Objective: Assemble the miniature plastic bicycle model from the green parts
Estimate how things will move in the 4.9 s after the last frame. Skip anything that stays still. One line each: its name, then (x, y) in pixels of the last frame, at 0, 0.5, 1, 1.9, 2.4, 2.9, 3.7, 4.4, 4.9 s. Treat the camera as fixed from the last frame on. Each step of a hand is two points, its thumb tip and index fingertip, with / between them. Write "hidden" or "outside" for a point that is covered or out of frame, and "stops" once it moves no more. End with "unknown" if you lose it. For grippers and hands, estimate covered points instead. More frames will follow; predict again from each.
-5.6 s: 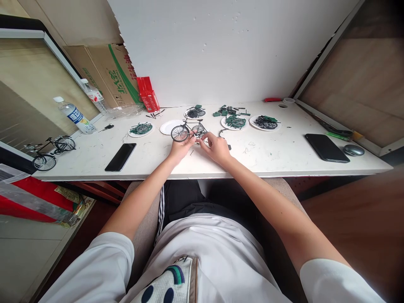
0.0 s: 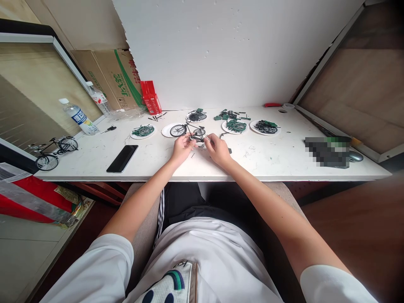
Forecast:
partly assembled miniature bicycle: (188, 131) (190, 131) (203, 125) (200, 126) (200, 127) (192, 137) (184, 135) (189, 134) (191, 136)
left hand: (197, 138)/(194, 135) (200, 139)/(195, 136) (185, 142)/(182, 142) (130, 150)/(128, 147) (165, 140)/(166, 139) (201, 146)/(199, 138) (193, 143)/(193, 140) (193, 142)/(194, 136) (195, 145)/(197, 141)
right hand: (204, 138)/(205, 142) (205, 136)/(205, 144) (215, 128)/(215, 138) (213, 130)/(216, 139) (211, 131)/(215, 140) (202, 145)/(203, 145) (201, 144)/(201, 147) (205, 137)/(206, 137) (202, 139)/(200, 141)

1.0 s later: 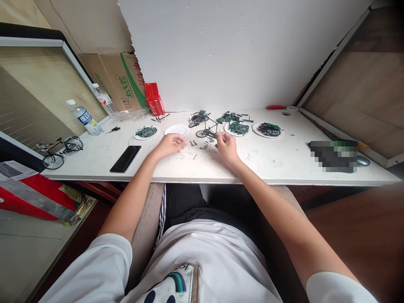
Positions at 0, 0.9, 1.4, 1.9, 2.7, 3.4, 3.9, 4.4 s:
partly assembled miniature bicycle: (206, 127) (202, 128) (202, 129) (195, 139) (187, 136) (192, 135) (194, 138) (194, 138)
left hand: (188, 144)/(184, 144) (132, 150)/(130, 148) (168, 141)/(169, 140) (203, 148)/(201, 139) (195, 145)/(195, 141) (195, 144)/(196, 138) (197, 147)/(199, 142) (198, 148)/(199, 143)
right hand: (217, 130)/(218, 140) (215, 132)/(218, 141) (214, 133)/(218, 142) (205, 147)/(205, 147) (203, 146)/(203, 149) (207, 139)/(209, 139) (204, 141)/(202, 142) (203, 141)/(202, 143)

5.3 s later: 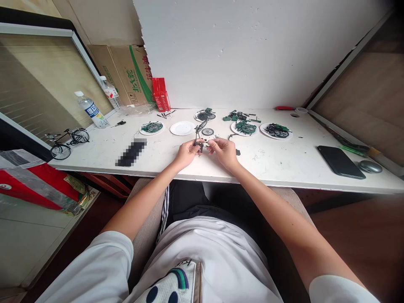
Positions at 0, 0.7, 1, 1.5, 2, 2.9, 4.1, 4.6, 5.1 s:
partly assembled miniature bicycle: (200, 136) (201, 136) (200, 136) (200, 136) (201, 136) (201, 135) (195, 133) (189, 130) (190, 131)
left hand: (201, 146)/(204, 141) (201, 147)/(204, 142) (200, 146)/(204, 141) (201, 146)/(204, 141) (201, 147)/(204, 142) (201, 147)/(204, 142) (199, 143)/(200, 140) (195, 139)/(194, 136) (197, 140)/(196, 137)
right hand: (209, 141)/(208, 146) (213, 140)/(208, 138) (210, 143)/(207, 138) (209, 145)/(206, 137) (209, 145)/(206, 137) (209, 144)/(206, 137) (245, 135)/(242, 138) (249, 144)/(243, 145) (221, 143)/(217, 145)

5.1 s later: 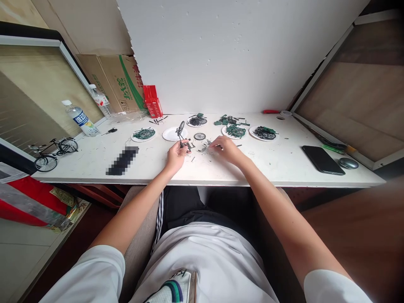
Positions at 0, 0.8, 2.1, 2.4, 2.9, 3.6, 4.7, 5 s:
partly assembled miniature bicycle: (182, 136) (183, 137) (184, 138) (184, 137) (193, 132) (192, 138) stops
left hand: (189, 145)/(188, 142) (190, 147)/(188, 142) (191, 148)/(189, 143) (191, 148)/(189, 143) (196, 141)/(196, 137) (199, 145)/(198, 141) (201, 146)/(198, 144) (198, 147)/(196, 148)
right hand: (213, 147)/(209, 149) (213, 153)/(202, 152) (213, 147)/(211, 141) (209, 150)/(208, 148) (212, 144)/(209, 143) (203, 146)/(204, 143) (202, 147)/(202, 145) (200, 149)/(200, 146)

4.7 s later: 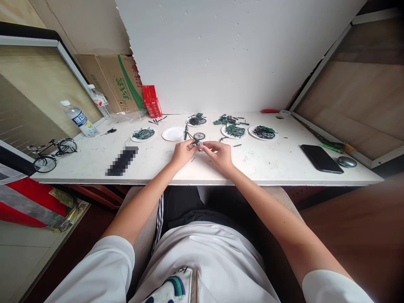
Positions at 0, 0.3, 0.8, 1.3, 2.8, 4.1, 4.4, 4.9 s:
partly assembled miniature bicycle: (192, 139) (190, 140) (191, 141) (190, 139) (190, 139) (191, 136) (194, 132) (202, 135)
slim black rod-shaped piece: hidden hidden hidden hidden (220, 139) (205, 140) (207, 138) (215, 151)
left hand: (201, 146)/(198, 143) (198, 147)/(196, 148) (198, 147)/(196, 151) (198, 146)/(199, 145) (198, 143)/(197, 144) (195, 139)/(195, 137) (194, 142)/(199, 138) (200, 146)/(205, 148)
right hand: (201, 147)/(202, 145) (200, 148)/(200, 146) (200, 149)/(200, 145) (201, 148)/(199, 145) (223, 143)/(219, 143) (208, 141)/(207, 140) (212, 140)/(209, 138) (212, 138)/(208, 140)

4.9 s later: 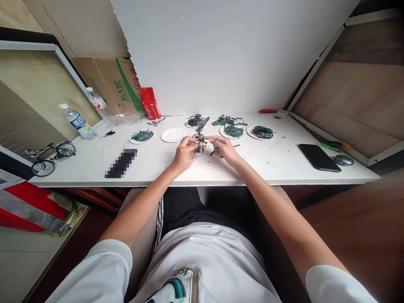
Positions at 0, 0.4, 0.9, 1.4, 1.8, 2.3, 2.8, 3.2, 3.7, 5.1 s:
partly assembled miniature bicycle: (200, 136) (204, 138) (206, 138) (206, 140) (206, 139) (206, 140) (200, 138) (191, 136) stops
slim black rod-shaped piece: (214, 151) (214, 154) (216, 154) (215, 156) (213, 158) (213, 159) (214, 157) (205, 146) (200, 148) hidden
left hand: (199, 147)/(204, 148) (203, 149)/(207, 150) (204, 151)/(208, 151) (201, 150)/(208, 151) (202, 152)/(207, 153) (201, 151)/(207, 153) (198, 147)/(204, 147) (191, 144)/(197, 140) (193, 140)/(194, 138) (194, 142)/(194, 139)
right hand: (210, 139)/(207, 141) (210, 140)/(208, 144) (211, 141)/(208, 143) (209, 141)/(207, 145) (207, 143)/(208, 148) (206, 145)/(207, 147) (218, 132)/(208, 145) (212, 136)/(207, 142) (203, 147)/(202, 147) (199, 150)/(199, 150)

